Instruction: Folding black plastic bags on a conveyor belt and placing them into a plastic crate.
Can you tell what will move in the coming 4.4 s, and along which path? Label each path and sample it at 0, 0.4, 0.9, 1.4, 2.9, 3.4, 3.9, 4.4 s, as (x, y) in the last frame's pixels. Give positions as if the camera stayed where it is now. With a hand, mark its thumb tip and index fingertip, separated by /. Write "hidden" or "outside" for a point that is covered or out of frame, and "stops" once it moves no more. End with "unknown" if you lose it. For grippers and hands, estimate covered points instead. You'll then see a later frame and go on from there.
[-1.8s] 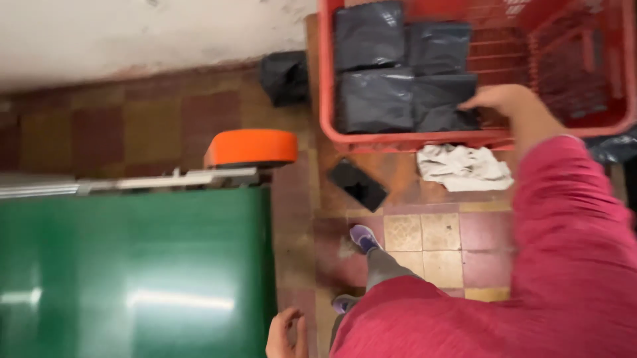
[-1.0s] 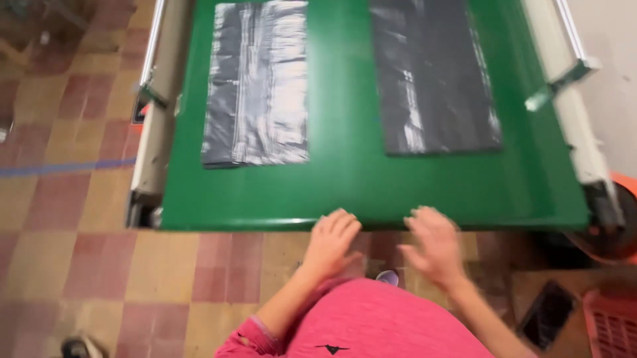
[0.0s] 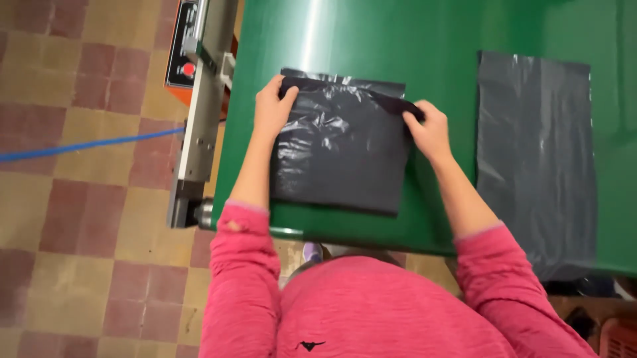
black plastic bag: (340, 144) (349, 122) (333, 142) (329, 168) (376, 167) stops
black plastic bag: (538, 164) (538, 164) (538, 164) (538, 164) (524, 174) (502, 161) (489, 158) (494, 180)
left hand: (297, 88)/(290, 81) (304, 74)/(294, 62) (253, 116)/(292, 119) (276, 191)/(278, 177) (502, 266)/(518, 264) (514, 110)/(507, 106) (513, 115)/(503, 98) (441, 130)/(464, 138)
right hand: (406, 112)/(410, 109) (384, 89)/(390, 72) (378, 168)/(377, 161) (361, 205)/(358, 191) (519, 278)/(517, 264) (606, 147)/(612, 135) (546, 114)/(553, 101) (571, 204)/(577, 197)

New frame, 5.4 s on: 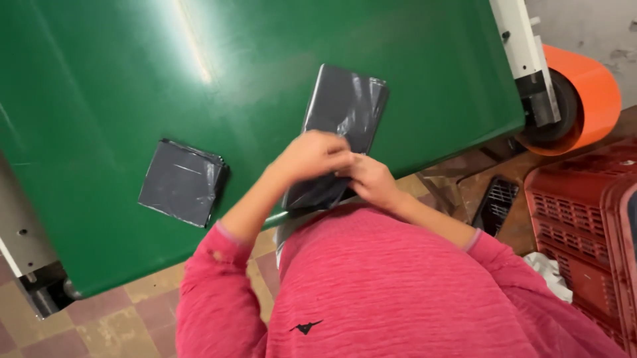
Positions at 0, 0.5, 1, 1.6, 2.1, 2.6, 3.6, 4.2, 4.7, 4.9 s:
black plastic bag: (338, 127) (341, 116) (285, 159) (278, 207) (159, 346) outside hidden hidden hidden hidden
black plastic bag: hidden hidden hidden hidden hidden hidden outside outside (40, 268) (38, 261)
left hand: (343, 157)/(338, 159) (315, 118)/(301, 127) (271, 169)/(259, 164) (285, 162)/(275, 142) (185, 271)/(177, 262) (403, 332)/(409, 326) (350, 293)/(350, 286) (167, 270)/(134, 255) (125, 293)/(119, 287) (74, 268)/(73, 265)
right hand: (350, 182)/(340, 168) (373, 123)/(366, 123) (330, 143)/(342, 119) (307, 200)/(331, 187) (206, 274)/(197, 247) outside (388, 275)/(390, 267) (199, 259)/(174, 244) (216, 251)/(211, 246) (188, 216)/(186, 210)

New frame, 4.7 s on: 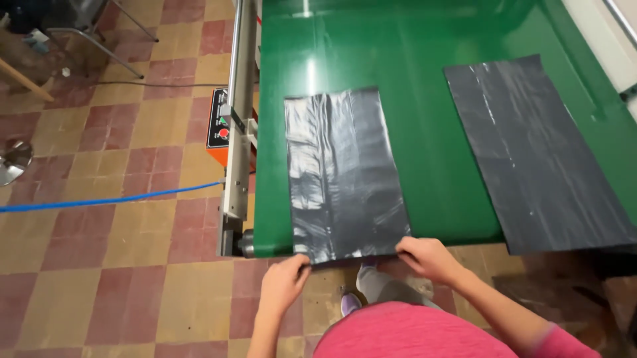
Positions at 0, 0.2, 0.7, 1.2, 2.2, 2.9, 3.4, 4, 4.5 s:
black plastic bag: (344, 177) (349, 170) (351, 140) (341, 135) (361, 187) (357, 182) stops
black plastic bag: (538, 157) (538, 157) (538, 157) (538, 157) (538, 157) (538, 157) (520, 160) (488, 148) (494, 157)
left hand: (306, 263)/(304, 255) (302, 213)/(299, 211) (298, 121)/(289, 118) (280, 153)/(306, 153) (335, 171)/(337, 189) (494, 236)/(515, 219) (523, 172)/(515, 172) (475, 100)/(460, 88) (436, 135)/(453, 137)
right hand: (402, 253)/(400, 246) (404, 205)/(402, 200) (364, 117)/(367, 107) (375, 150)/(373, 143) (374, 207)/(370, 203) (547, 256)/(569, 217) (616, 176)/(611, 169) (515, 96)/(516, 87) (569, 154)/(570, 149)

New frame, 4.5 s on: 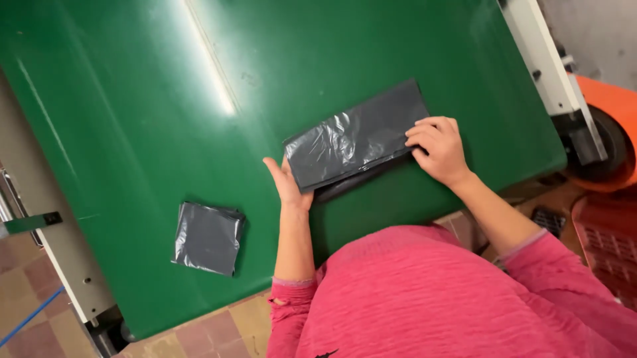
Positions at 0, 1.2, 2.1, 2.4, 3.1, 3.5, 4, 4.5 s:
black plastic bag: (358, 137) (401, 137) (259, 199) (259, 204) outside outside outside outside
left hand: (267, 159)/(297, 139) (383, 115)/(369, 123) (210, 217)/(198, 218) (214, 228)/(193, 223) outside outside outside outside
right hand: (415, 145)/(412, 143) (424, 155)/(414, 142) (254, 232)/(254, 217) (244, 241)/(251, 219) outside outside outside outside

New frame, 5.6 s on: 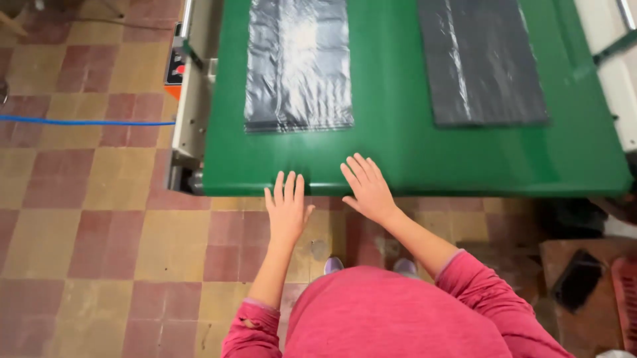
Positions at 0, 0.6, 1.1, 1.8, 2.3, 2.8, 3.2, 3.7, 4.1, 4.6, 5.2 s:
black plastic bag: (299, 62) (301, 95) (310, 94) (299, 104) (313, 109) (330, 128) (324, 112) (326, 119) stops
black plastic bag: (483, 60) (483, 60) (483, 60) (483, 60) (483, 60) (483, 60) (483, 60) (486, 123) (495, 90) (478, 89) (487, 92)
left hand: (313, 205)/(300, 174) (244, 173)/(242, 164) (265, 48)/(257, 44) (229, 82)/(263, 91) (265, 138)/(265, 134) (310, 101)/(302, 114) (367, 135)/(369, 109) (466, 178)/(477, 173) (472, 52)/(465, 55) (451, 46)/(439, 38) (414, 72)/(425, 82)
right hand: (346, 198)/(344, 163) (344, 168)/(342, 158) (333, 48)/(336, 38) (331, 107)/(328, 98) (290, 137)/(284, 116) (344, 133)/(337, 130) (394, 206)/(385, 207) (493, 227)/(490, 223) (547, 105)/(551, 103) (507, 61)/(515, 47) (518, 129)/(517, 121)

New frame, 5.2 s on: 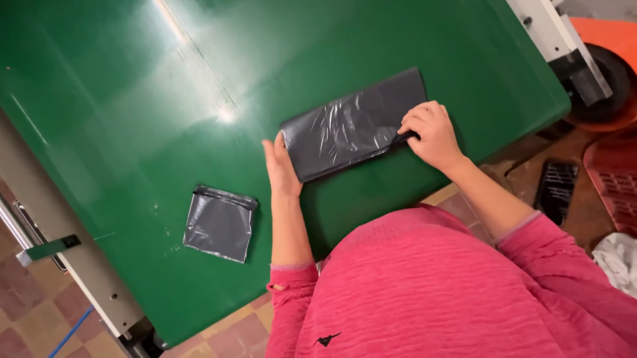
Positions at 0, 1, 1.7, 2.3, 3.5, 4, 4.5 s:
black plastic bag: (353, 124) (384, 124) (224, 216) (232, 208) outside outside hidden
left hand: (265, 143)/(290, 124) (362, 115)/(349, 120) (196, 223)/(184, 226) (214, 201)/(191, 194) outside outside (333, 322)/(327, 314)
right hand: (411, 136)/(405, 132) (407, 137)/(397, 128) (259, 216)/(257, 197) (245, 219)/(248, 194) outside outside (386, 265)/(388, 253)

